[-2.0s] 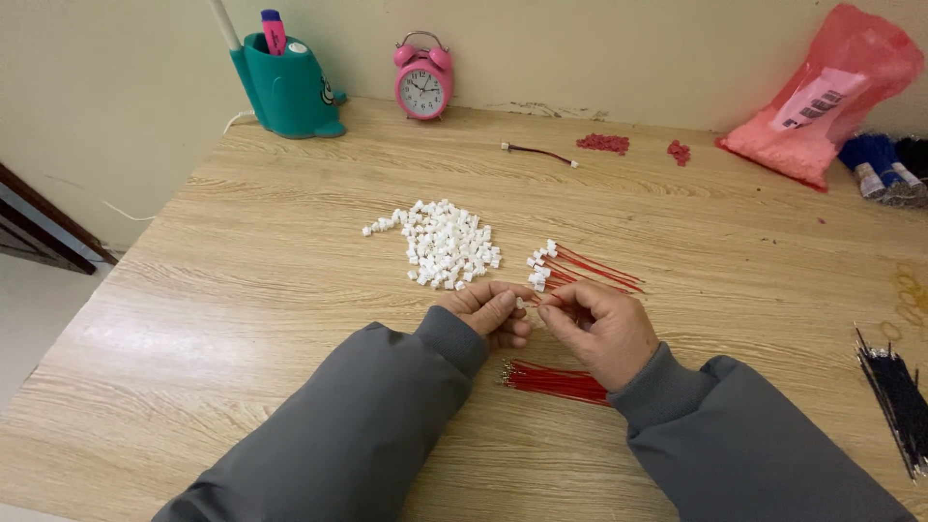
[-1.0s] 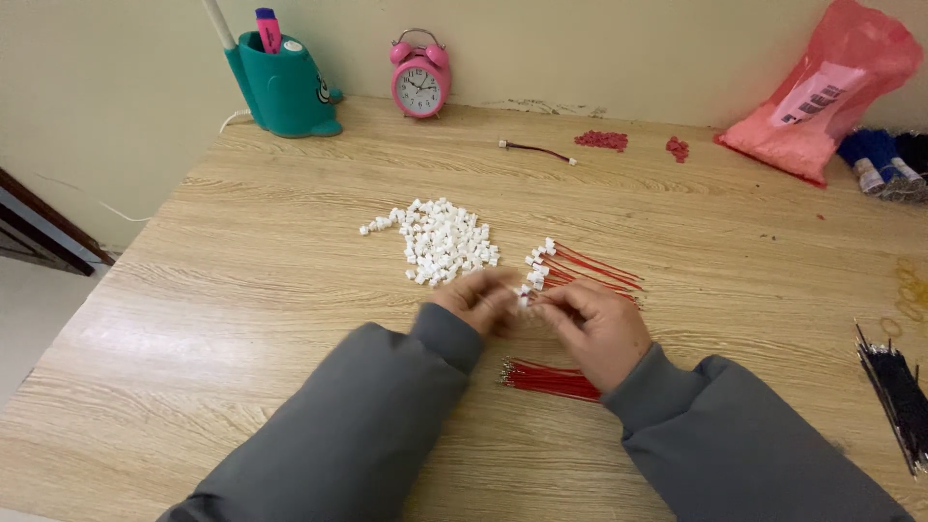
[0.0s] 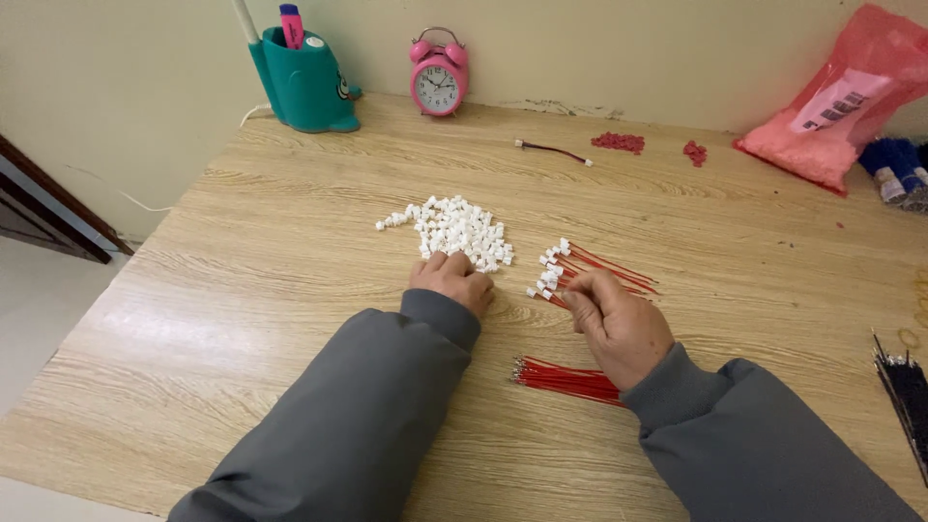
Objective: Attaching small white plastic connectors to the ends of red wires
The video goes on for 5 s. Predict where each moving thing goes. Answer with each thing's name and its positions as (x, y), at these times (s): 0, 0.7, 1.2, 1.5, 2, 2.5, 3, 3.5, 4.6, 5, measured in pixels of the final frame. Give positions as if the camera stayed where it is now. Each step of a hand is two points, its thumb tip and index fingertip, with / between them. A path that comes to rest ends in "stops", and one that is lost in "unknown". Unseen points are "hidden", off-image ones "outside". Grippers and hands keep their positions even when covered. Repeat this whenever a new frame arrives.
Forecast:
single red wire: hidden (557, 303) (555, 303) (553, 305) (554, 308) (561, 303) (593, 316) (593, 316) hidden hidden
small bunch of red wires: hidden hidden hidden hidden hidden hidden (539, 377) (553, 327) (572, 307) (578, 306)
left hand: (490, 292)/(480, 286) (530, 304)/(529, 292) (530, 305)/(532, 293) (531, 306)/(534, 295) (532, 308)/(535, 298) (527, 298)/(530, 278) (428, 281)/(433, 261) (471, 286)/(469, 279) (534, 311)/(533, 308) (528, 303)/(537, 299)
right hand: (573, 294)/(570, 297) (561, 305)/(557, 302) (562, 311)/(559, 305) (560, 313)/(557, 307) (558, 313)/(553, 308) (560, 302)/(556, 296) (549, 387)/(564, 374) (561, 331)/(557, 325) (559, 316)/(558, 312) (567, 314)/(567, 313)

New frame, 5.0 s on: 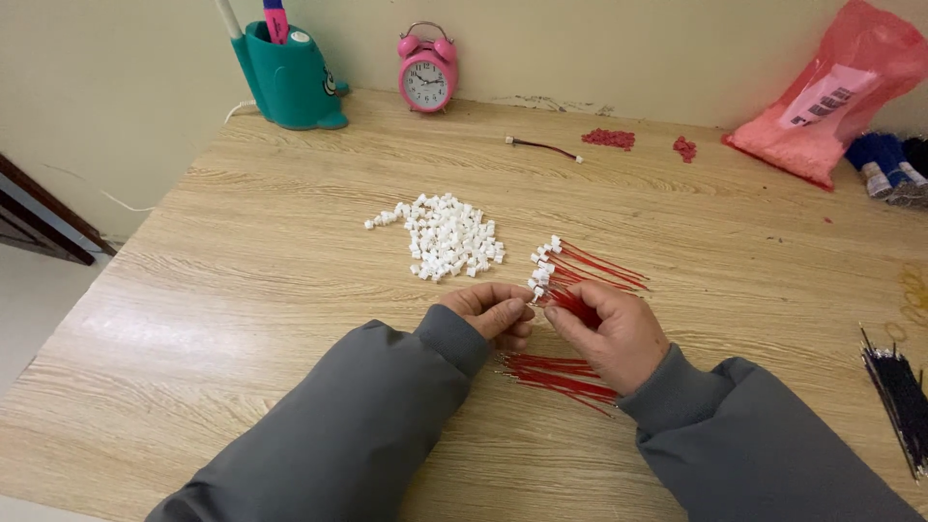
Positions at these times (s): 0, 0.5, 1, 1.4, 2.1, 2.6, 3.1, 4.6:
small bunch of red wires: (570, 304) (569, 306) (569, 307) (570, 307) (568, 309) (560, 312) (559, 308) (572, 277)
left hand: (520, 302)/(528, 297) (515, 301)/(525, 291) (518, 301)/(526, 291) (521, 305)/(524, 296) (526, 312)/(529, 302) (526, 309)/(528, 303) (527, 309)/(529, 304) (493, 279)/(487, 286)
right hand: (558, 313)/(559, 312) (553, 312)/(551, 316) (550, 315)/(548, 317) (553, 313)/(553, 317) (551, 315)/(556, 321) (539, 316)/(541, 320) (544, 314)/(543, 315) (572, 288)/(571, 287)

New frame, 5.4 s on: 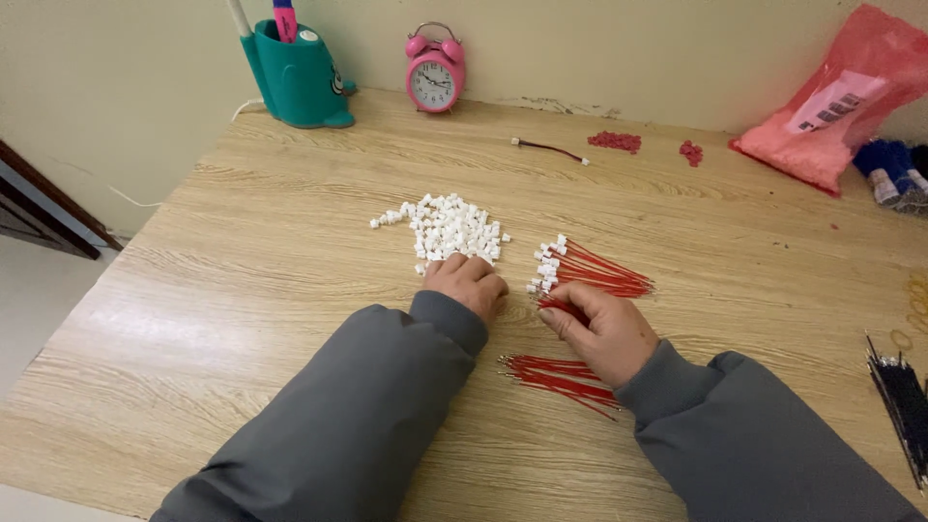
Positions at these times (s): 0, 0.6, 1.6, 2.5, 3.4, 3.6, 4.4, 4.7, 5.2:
small bunch of red wires: (563, 306) (565, 304) (572, 298) (566, 305) (567, 286) (566, 294) (570, 297) stops
left hand: (505, 295)/(496, 292) (534, 305)/(533, 299) (523, 301)/(531, 289) (530, 303)/(536, 294) (495, 283)/(490, 280) (515, 289)/(516, 280) (536, 303)/(535, 296) (532, 299)/(532, 290) (525, 297)/(535, 284)
right hand: (545, 314)/(544, 308) (549, 308)/(549, 304) (554, 306)/(554, 302) (546, 307)/(548, 305) (566, 287)/(561, 287) (556, 300)/(556, 301) stops

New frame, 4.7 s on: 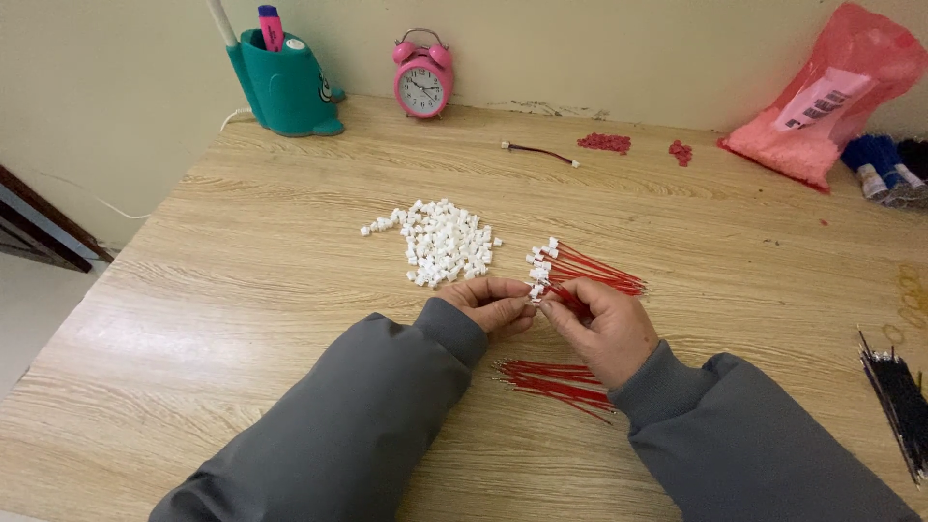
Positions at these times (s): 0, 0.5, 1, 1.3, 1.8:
left hand: (525, 304)/(525, 294) (518, 301)/(528, 288) (514, 287)/(525, 283) (519, 301)/(525, 289) (522, 305)/(525, 292)

